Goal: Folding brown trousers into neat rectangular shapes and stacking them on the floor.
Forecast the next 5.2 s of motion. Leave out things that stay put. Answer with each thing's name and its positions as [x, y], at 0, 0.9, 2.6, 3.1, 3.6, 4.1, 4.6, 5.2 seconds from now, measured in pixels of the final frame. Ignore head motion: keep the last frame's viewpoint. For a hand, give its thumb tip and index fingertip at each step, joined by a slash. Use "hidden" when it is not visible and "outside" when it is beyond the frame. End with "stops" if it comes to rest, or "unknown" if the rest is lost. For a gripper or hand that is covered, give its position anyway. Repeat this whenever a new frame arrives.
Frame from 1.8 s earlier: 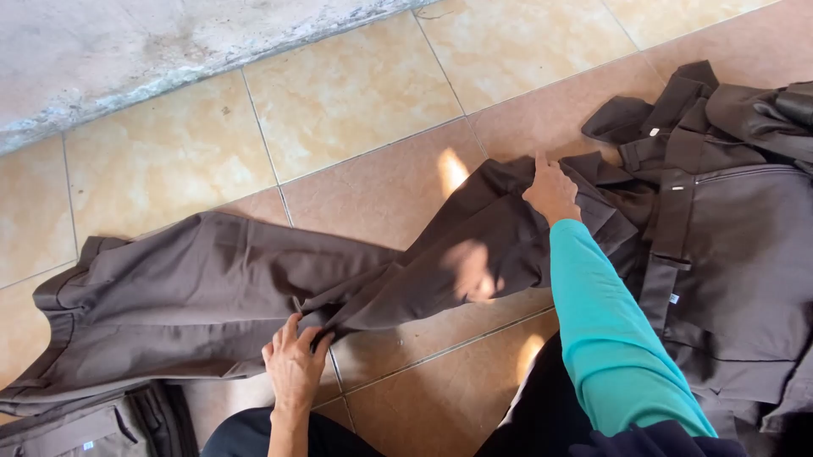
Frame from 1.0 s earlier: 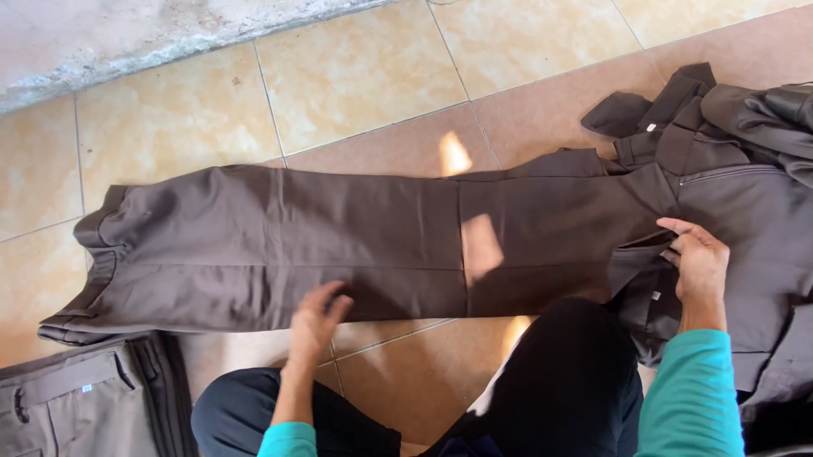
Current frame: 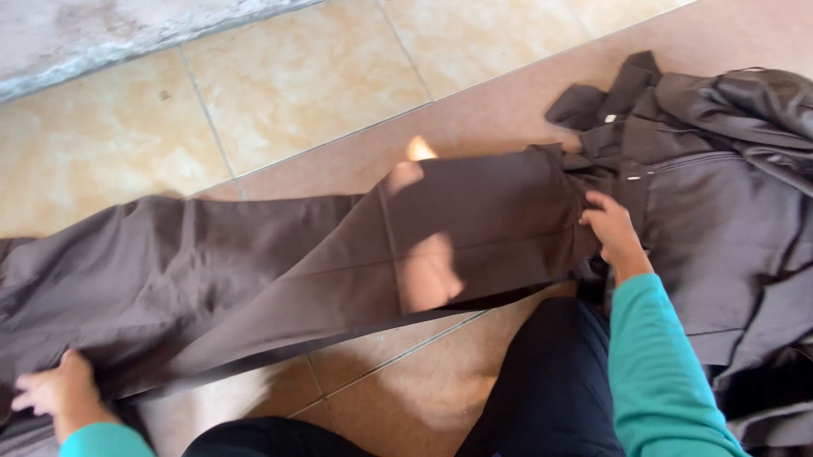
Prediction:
brown trousers: [311, 267] [342, 269] [339, 230] [349, 238] [347, 240] [341, 269] [331, 266] [269, 282]
left hand: [65, 353]/[26, 383] [262, 310]/[269, 301] [54, 328]/outside [267, 331]/[272, 322] [269, 335]/[265, 327] [221, 352]/[221, 350] [52, 356]/[26, 398] outside
right hand: [586, 220]/[586, 196] [618, 237]/[637, 221] unknown

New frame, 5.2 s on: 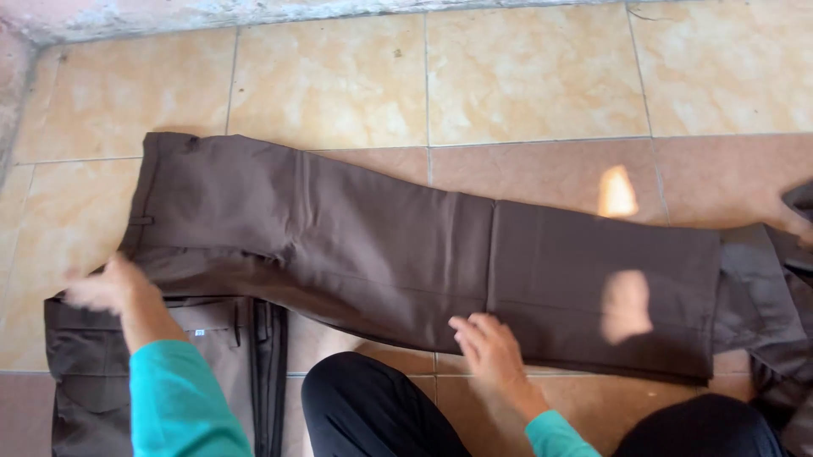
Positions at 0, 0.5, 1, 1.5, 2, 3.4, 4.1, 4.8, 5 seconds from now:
brown trousers: [406, 260] [385, 251] [401, 259] [409, 265] [409, 279] [422, 251] [423, 242] [488, 261] [568, 298]
left hand: [113, 255]/[80, 271] [477, 338]/[482, 330] [463, 347]/[463, 339] [461, 348]/[457, 350] [464, 355]/[463, 326] [548, 362]/[549, 350] [426, 306]/[412, 288] [496, 358]/[478, 310] [565, 378]/[550, 339]
right hand: [462, 336]/[456, 319] [667, 302]/[688, 300] [674, 343]/[688, 328] [687, 351]/[697, 333] [703, 348]/[710, 327] [430, 299]/[445, 261] [612, 324]/[620, 307] [759, 341]/[759, 329] outside

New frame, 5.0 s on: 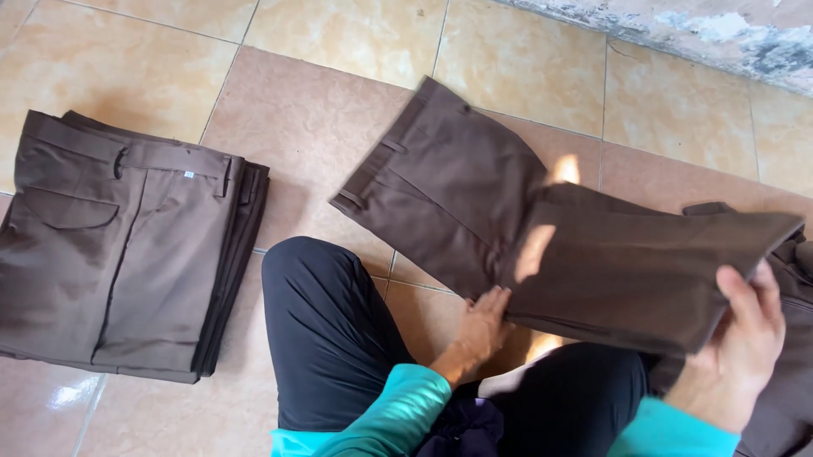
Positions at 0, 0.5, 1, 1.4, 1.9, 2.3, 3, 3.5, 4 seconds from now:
brown trousers: [533, 241] [478, 214] [486, 228] [461, 242] [503, 215] [486, 224] [490, 221] [495, 226] [496, 228]
left hand: [507, 324]/[505, 289] [493, 343]/[490, 337] [400, 233]/[377, 219] [417, 234]/[414, 229] [574, 158]/[539, 136] [392, 238]/[388, 231] [399, 234]/[394, 237] [405, 238]/[389, 237] [422, 233]/[415, 234]
right hand: [723, 278]/[742, 252] [424, 213]/[438, 186] [455, 324]/[479, 289] [491, 347]/[497, 299] [541, 326]/[570, 298] [524, 321]/[539, 315] [551, 319]/[552, 322] [567, 320]/[570, 322] [567, 322]/[569, 324]

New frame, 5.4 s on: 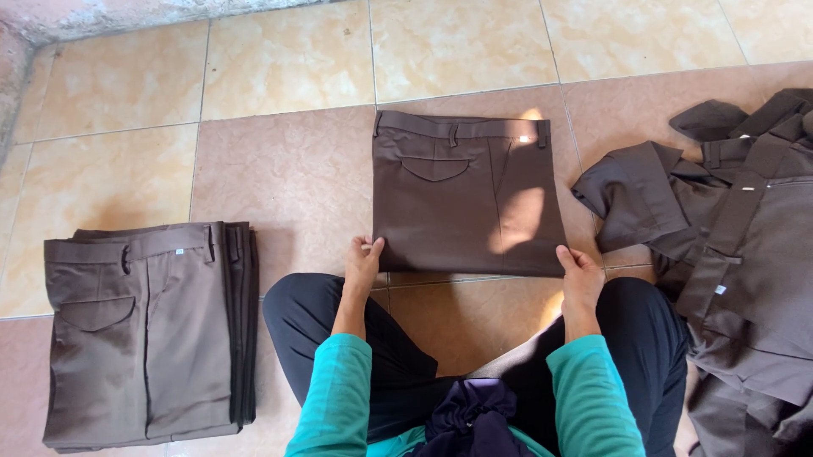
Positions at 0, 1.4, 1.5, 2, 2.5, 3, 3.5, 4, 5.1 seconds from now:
brown trousers: [466, 194] [459, 223] [456, 224] [461, 204] [461, 204] [458, 219] [453, 223] [90, 333] [134, 324]
left hand: [381, 240]/[374, 241] [385, 203]/[367, 201] [384, 192]/[368, 179] [473, 196]/[470, 174] [409, 206]/[385, 185] [455, 282]/[455, 287] [335, 278]/[326, 260] [47, 454]/[25, 453] [85, 408]/[18, 432]
right hand: [558, 247]/[562, 250] [538, 197]/[548, 204] [540, 182]/[547, 187] [484, 183]/[502, 157] [523, 196]/[536, 174] [529, 232]/[539, 234] [525, 156]/[516, 148] [172, 223]/[174, 209] [207, 249]/[208, 208]

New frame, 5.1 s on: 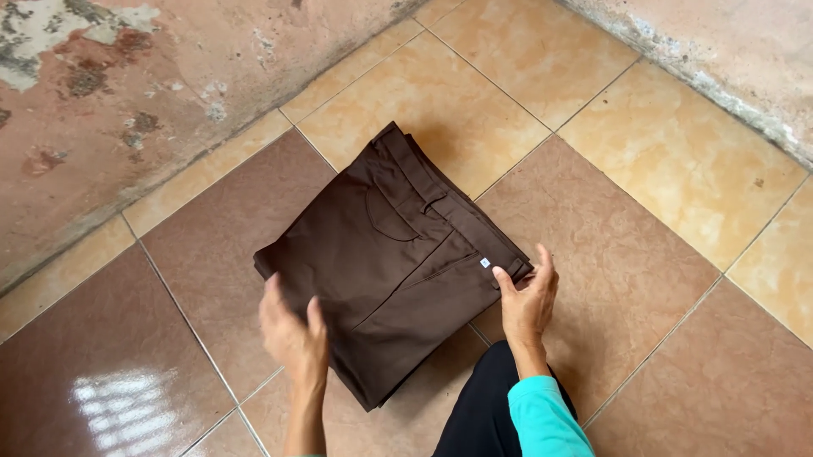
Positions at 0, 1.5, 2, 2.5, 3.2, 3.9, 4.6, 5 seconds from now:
brown trousers: [387, 260] [419, 267] stops
left hand: [321, 301]/[282, 279] [434, 183]/[431, 182] [417, 197]/[422, 196] unknown
right hand: [496, 273]/[536, 248] [480, 259]/[487, 232] [493, 282]/[503, 258] outside outside outside outside outside

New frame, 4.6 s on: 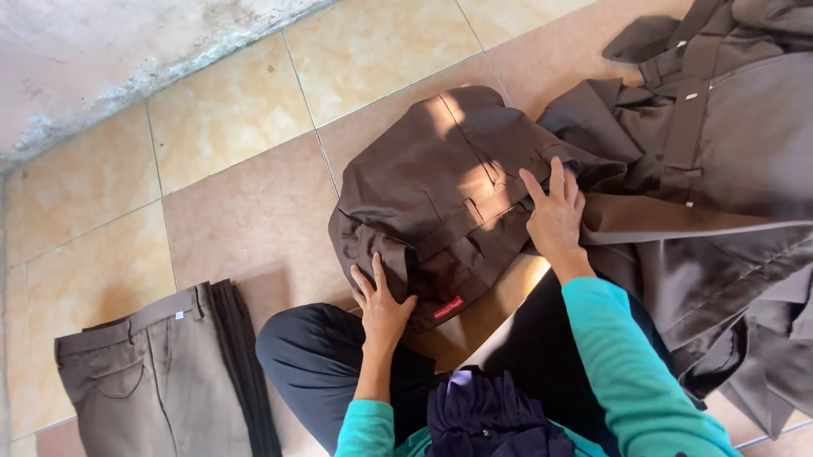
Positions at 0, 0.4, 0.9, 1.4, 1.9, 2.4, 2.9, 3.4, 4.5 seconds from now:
brown trousers: [457, 197] [399, 208] [379, 200] [370, 191] [286, 186] [381, 208] [278, 222] [272, 232] [316, 219]
left hand: [412, 298]/[372, 255] [212, 275]/[205, 239] [369, 257]/[318, 231] [338, 287]/[332, 247] [145, 219]/[165, 236] [247, 242]/[215, 245] [123, 226]/[118, 206] [353, 250]/[345, 231] [353, 279]/[346, 255]
right hand: [538, 206]/[521, 174] [496, 159]/[491, 132] [380, 171]/[386, 145] [404, 177]/[406, 153] [246, 116]/[248, 97] [333, 254]/[321, 242] [525, 217]/[509, 209] [517, 202]/[513, 184] [550, 178]/[571, 173]

